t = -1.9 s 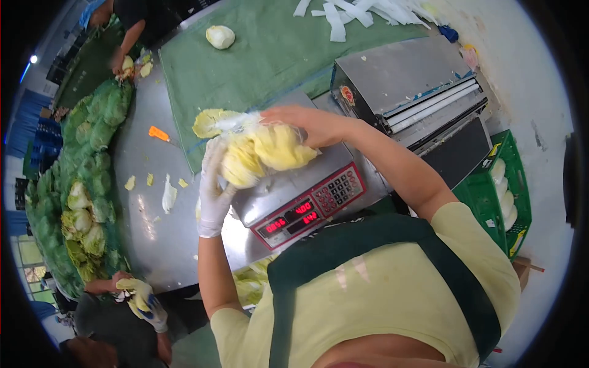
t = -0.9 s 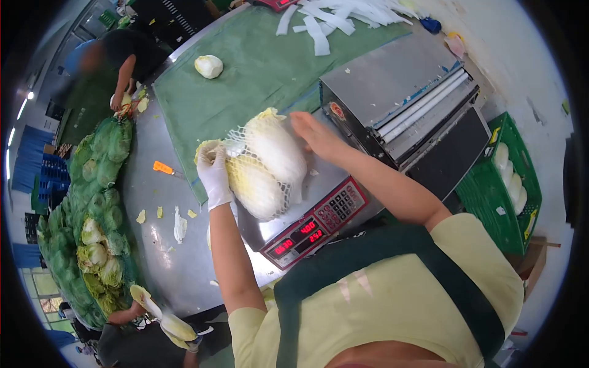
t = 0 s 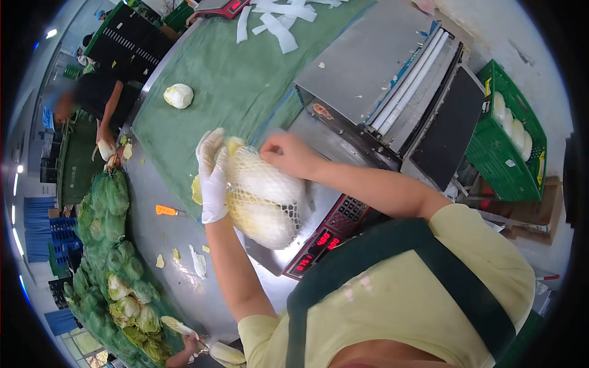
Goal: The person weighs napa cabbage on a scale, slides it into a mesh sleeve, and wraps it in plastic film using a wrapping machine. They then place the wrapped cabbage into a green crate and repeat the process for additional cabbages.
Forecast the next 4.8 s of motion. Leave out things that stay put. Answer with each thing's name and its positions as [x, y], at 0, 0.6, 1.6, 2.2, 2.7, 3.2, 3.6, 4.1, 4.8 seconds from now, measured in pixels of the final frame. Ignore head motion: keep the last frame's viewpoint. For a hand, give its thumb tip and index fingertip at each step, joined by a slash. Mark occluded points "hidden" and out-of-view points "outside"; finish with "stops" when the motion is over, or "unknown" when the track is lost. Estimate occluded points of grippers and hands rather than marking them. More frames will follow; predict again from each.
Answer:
pair of napa cabbages in white mesh sleeve: [263, 195] [260, 198] [258, 201] [253, 206] [280, 231] [283, 227] [288, 223] [287, 225] [287, 219]
left hand: [221, 146]/[229, 140] [232, 162]/[238, 162] [212, 166]/[215, 167] [249, 236]/[238, 227] [302, 261]/[240, 245] [276, 243]/[248, 241] [293, 242]/[282, 232] [282, 238]/[280, 241] [254, 257]/[248, 249]
right hand: [262, 158]/[264, 154] [250, 146]/[251, 148] [229, 146]/[236, 138] [247, 196]/[254, 164] [317, 235]/[284, 188] [306, 202]/[280, 195] [324, 204]/[298, 198] [299, 204]/[292, 193] [312, 186]/[311, 166]

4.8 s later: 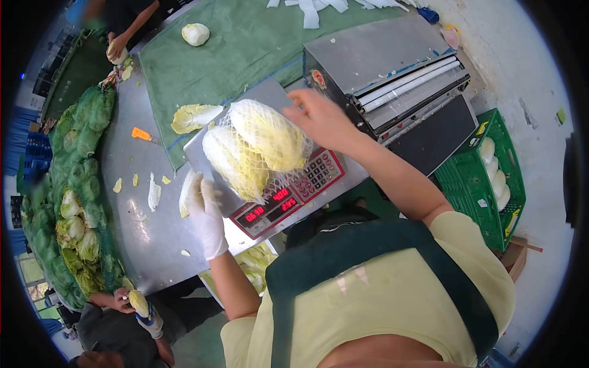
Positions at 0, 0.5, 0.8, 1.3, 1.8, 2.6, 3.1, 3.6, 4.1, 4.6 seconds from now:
pair of napa cabbages in white mesh sleeve: [255, 149] [301, 89] [410, 32] [417, 41] [433, 41] [409, 43] stops
clear plastic wrapping film: hidden hidden hidden [433, 86] [433, 86] [433, 86] [430, 85] [443, 94] [476, 30] [399, 50]
left hand: [210, 181]/[207, 176] [280, 105]/[248, 74] [394, 17]/outside [411, 21]/[393, 16] [427, 27]/[406, 6] [405, 32]/[384, 24] [403, 84]/[391, 81] [428, 117]/[417, 111] [462, 11]/outside [383, 27]/[377, 26]
right hand: [288, 124]/[293, 109] [330, 113]/[339, 89] [426, 57]/[415, 61] [426, 24]/[418, 12] [441, 28]/[435, 22] [422, 25]/[410, 17] [460, 63]/[465, 62] [479, 80]/[475, 76] [494, 16]/[490, 8] [414, 19]/[405, 18]

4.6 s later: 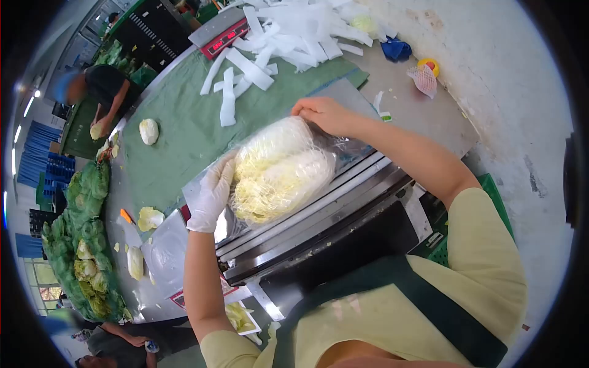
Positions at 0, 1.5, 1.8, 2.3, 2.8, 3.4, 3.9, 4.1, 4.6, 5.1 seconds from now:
pair of napa cabbages in white mesh sleeve: [281, 170] [269, 160] [279, 169] [273, 164] [343, 262] [357, 296] [360, 297] stops
clear plastic wrapping film: [283, 168] [274, 163] [283, 170] [274, 166] [342, 255] [358, 284] [361, 286] [362, 288] [359, 295] [364, 290]
left hand: [234, 163]/[240, 153] [233, 168]/[225, 154] [245, 183]/[216, 159] [282, 212]/[221, 157] [335, 305]/[295, 259] [344, 339]/[312, 301] [317, 329]/[314, 327] [316, 328]/[314, 330] [306, 331]/[313, 335] [299, 335]/[304, 339]
right hand: [298, 115]/[292, 112] [282, 109]/[303, 135] [299, 127]/[307, 115] [319, 176]/[285, 121] [385, 286]/[372, 240] [405, 284]/[402, 281] [406, 279]/[404, 285] [421, 260]/[416, 269] [419, 263]/[419, 272] [423, 255]/[422, 265]

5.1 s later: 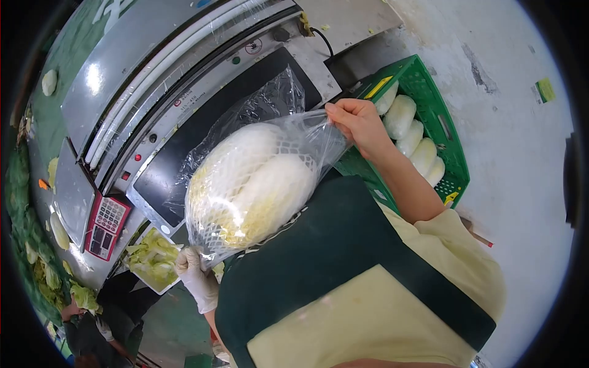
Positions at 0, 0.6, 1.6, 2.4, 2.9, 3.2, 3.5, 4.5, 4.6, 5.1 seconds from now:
pair of napa cabbages in white mesh sleeve: [251, 187] [255, 186] [261, 266] [292, 262] [342, 191] [413, 166] [433, 157] [424, 192] [425, 188] [442, 160]
clear plastic wrapping film: [258, 172] [250, 176] [257, 259] [292, 262] [342, 191] [413, 166] [433, 157] [424, 192] [425, 188] [442, 160]
left hand: [189, 248]/[199, 254] [230, 204]/[232, 198] [228, 259]/[224, 243] [256, 304]/[234, 257] [332, 213]/[319, 185] [406, 190]/[385, 154] [431, 189]/[411, 147] [429, 211]/[408, 159] [437, 197]/[408, 148] [428, 164]/[413, 148]
right hand: [329, 107]/[331, 123] [264, 155]/[260, 164] [354, 211]/[340, 201] [358, 212]/[319, 210] [398, 204]/[418, 156] [413, 205]/[435, 187] [422, 193]/[451, 185] [447, 187]/[437, 148] [443, 182]/[417, 147] [442, 155]/[440, 150]

